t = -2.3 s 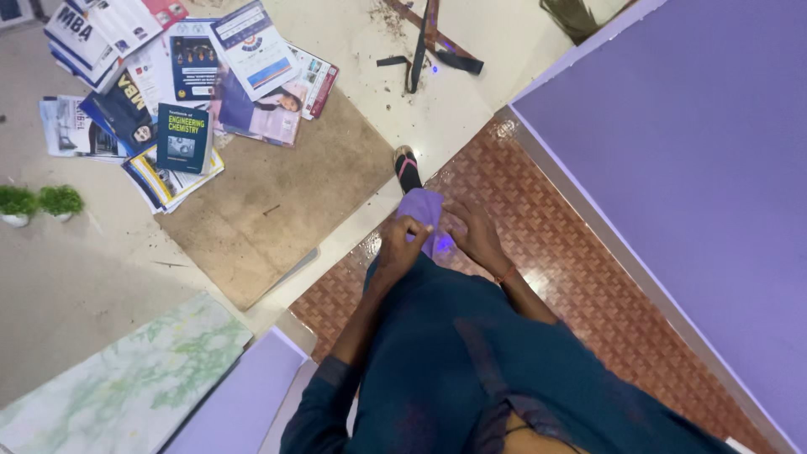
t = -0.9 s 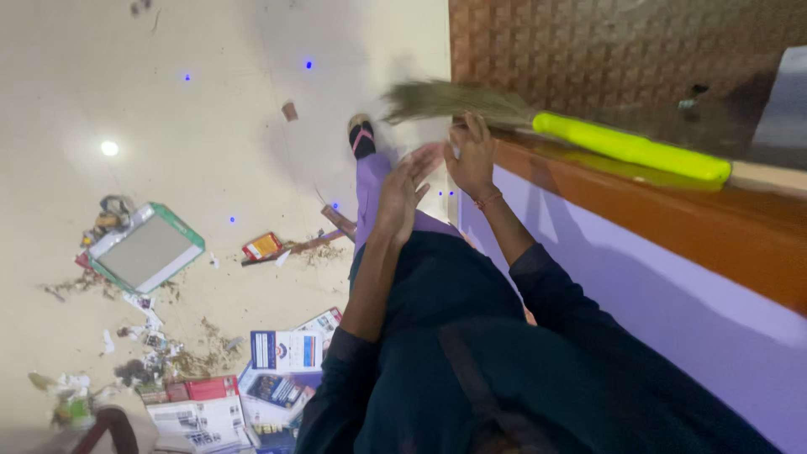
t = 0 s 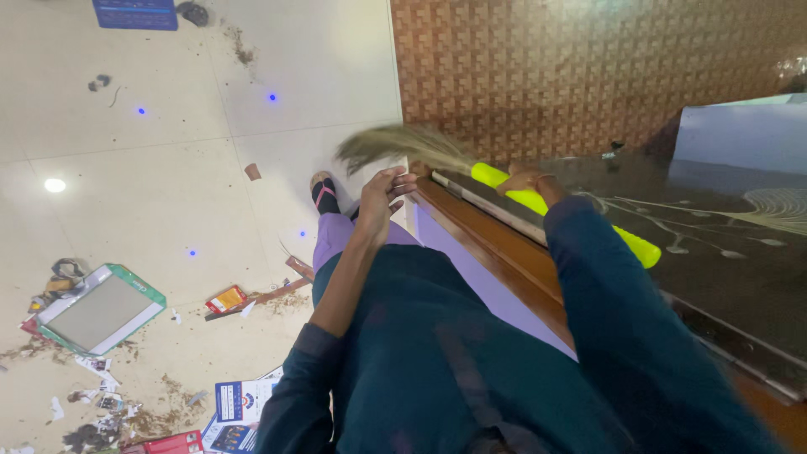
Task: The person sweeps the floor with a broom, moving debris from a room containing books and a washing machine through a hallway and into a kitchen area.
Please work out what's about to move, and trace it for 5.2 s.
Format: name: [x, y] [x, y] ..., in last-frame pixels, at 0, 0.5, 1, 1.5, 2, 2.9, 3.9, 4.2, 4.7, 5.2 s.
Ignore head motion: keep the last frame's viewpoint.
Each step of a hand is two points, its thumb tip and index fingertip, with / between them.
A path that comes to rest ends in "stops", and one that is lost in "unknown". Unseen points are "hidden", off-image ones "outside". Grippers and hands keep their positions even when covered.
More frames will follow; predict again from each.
grass broom with neon yellow handle: [494, 178] [458, 86] [382, 126] [319, 131] [307, 126] [320, 37] outside outside outside [262, 0]
left hand: [390, 172]/[404, 171] [452, 179]/[456, 192] [390, 163]/[393, 166] [345, 178]/[351, 182] [400, 182]/[406, 191] [382, 49]/[396, 65] outside outside outside outside
right hand: [500, 194]/[511, 185] [466, 125]/[464, 133] [352, 149]/[358, 153] [296, 163]/[296, 143] [309, 168]/[290, 123] [307, 35]/[297, 5] outside outside outside outside

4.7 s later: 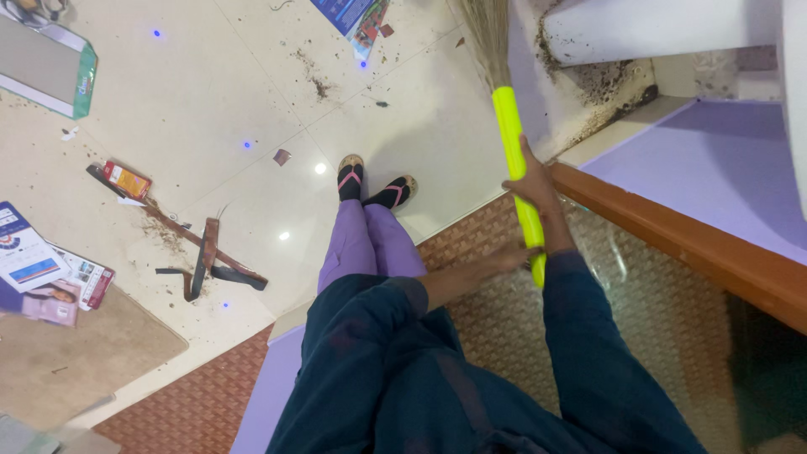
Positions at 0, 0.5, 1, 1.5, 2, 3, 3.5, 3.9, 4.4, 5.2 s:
grass broom with neon yellow handle: [506, 103] [417, 150] [475, 179] [364, 187] [426, 199] [460, 123] [408, 110] [479, 124] [355, 104] outside
left hand: [550, 245]/[552, 246] [498, 261]/[495, 268] [504, 305]/[501, 302] [443, 308]/[440, 302] [465, 306]/[465, 308] [486, 272]/[479, 267] [495, 208]/[496, 214] [536, 230]/[541, 246] [442, 175]/[438, 180] [367, 27]/[365, 35]
right hand: [504, 185]/[523, 133] [442, 217]/[443, 169] [474, 248]/[491, 209] [382, 257]/[384, 211] [427, 252]/[436, 220] [451, 200]/[474, 156] [435, 171]/[434, 123] [502, 201]/[507, 148] [385, 159]/[380, 117] [311, 8]/outside

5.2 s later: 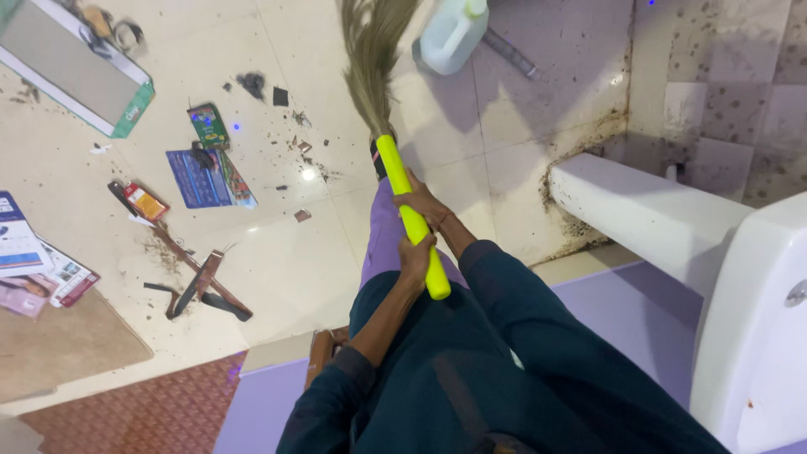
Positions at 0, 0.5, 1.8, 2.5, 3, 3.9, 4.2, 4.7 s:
grass broom with neon yellow handle: [388, 150] [376, 85] [407, 101] [411, 99] [412, 145] [410, 212] [407, 211] [408, 173]
translucent plastic jug: [451, 35] [451, 35] [522, 105] [543, 118] stops
left hand: [436, 238]/[431, 237] [434, 201]/[422, 198] [471, 195]/[460, 192] [465, 197]/[456, 197] [461, 269]/[450, 262] [439, 303]/[436, 300] [468, 322]/[455, 310] [456, 260]/[454, 259]
right hand: [395, 203]/[395, 170] [447, 122]/[443, 126] [533, 109]/[531, 107] [567, 131]/[572, 118] [419, 222]/[426, 188] [408, 258]/[413, 235] [419, 281]/[416, 242] [418, 218]/[419, 197]

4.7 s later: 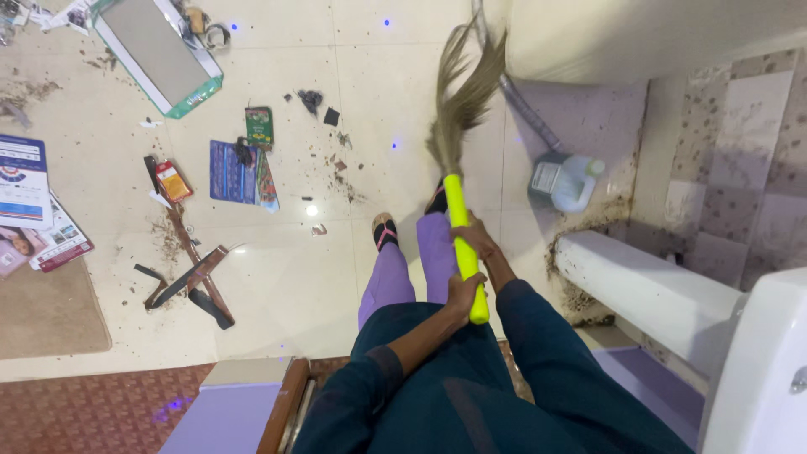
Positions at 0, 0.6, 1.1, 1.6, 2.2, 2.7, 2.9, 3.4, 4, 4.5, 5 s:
grass broom with neon yellow handle: [454, 189] [496, 116] [452, 90] [463, 3] outside outside outside outside outside outside outside
left hand: [484, 276]/[482, 277] [575, 238]/[558, 236] [520, 165]/[514, 174] [560, 130]/[553, 145] [476, 53]/[479, 71] [538, 25]/[537, 46] outside outside outside outside outside
right hand: [453, 233]/[456, 216] [522, 187]/[524, 142] [466, 141]/[463, 120] [494, 76]/[497, 28] [420, 33]/[424, 9] outside outside outside outside outside outside

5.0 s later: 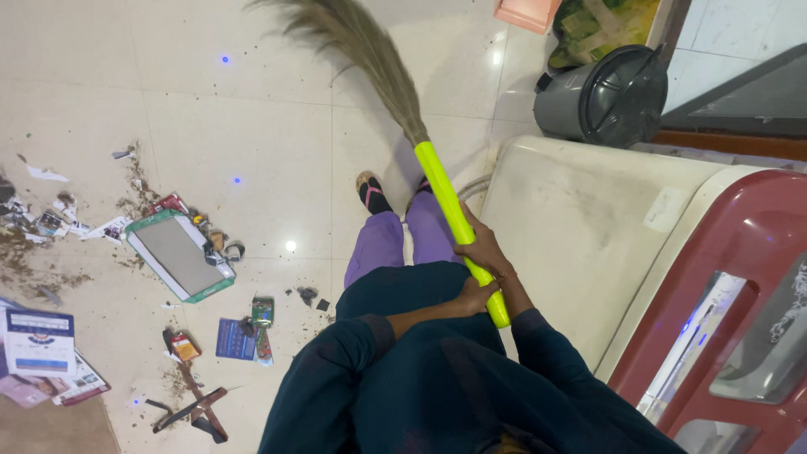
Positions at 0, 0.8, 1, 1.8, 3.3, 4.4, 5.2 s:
grass broom with neon yellow handle: [429, 156] [416, 83] [423, 57] outside outside outside outside
left hand: [500, 280]/[497, 282] [486, 169]/[488, 175] [510, 149]/[508, 155] outside outside outside outside
right hand: [456, 250]/[460, 200] [441, 149]/[443, 105] [469, 122]/[456, 84] outside outside outside outside

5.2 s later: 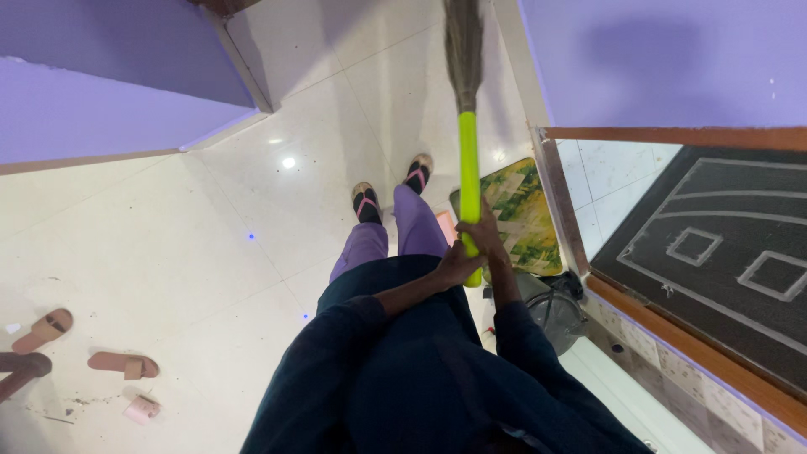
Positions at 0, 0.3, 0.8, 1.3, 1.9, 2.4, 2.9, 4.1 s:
grass broom with neon yellow handle: [468, 126] [469, 108] [448, 50] outside outside outside outside outside
left hand: [484, 258]/[475, 248] [498, 188]/[487, 191] [537, 164]/[514, 164] [510, 48]/[500, 69] outside outside outside outside
right hand: [458, 226]/[468, 199] [462, 179]/[469, 155] [498, 144]/[491, 104] [473, 43]/[472, 24] outside outside outside outside

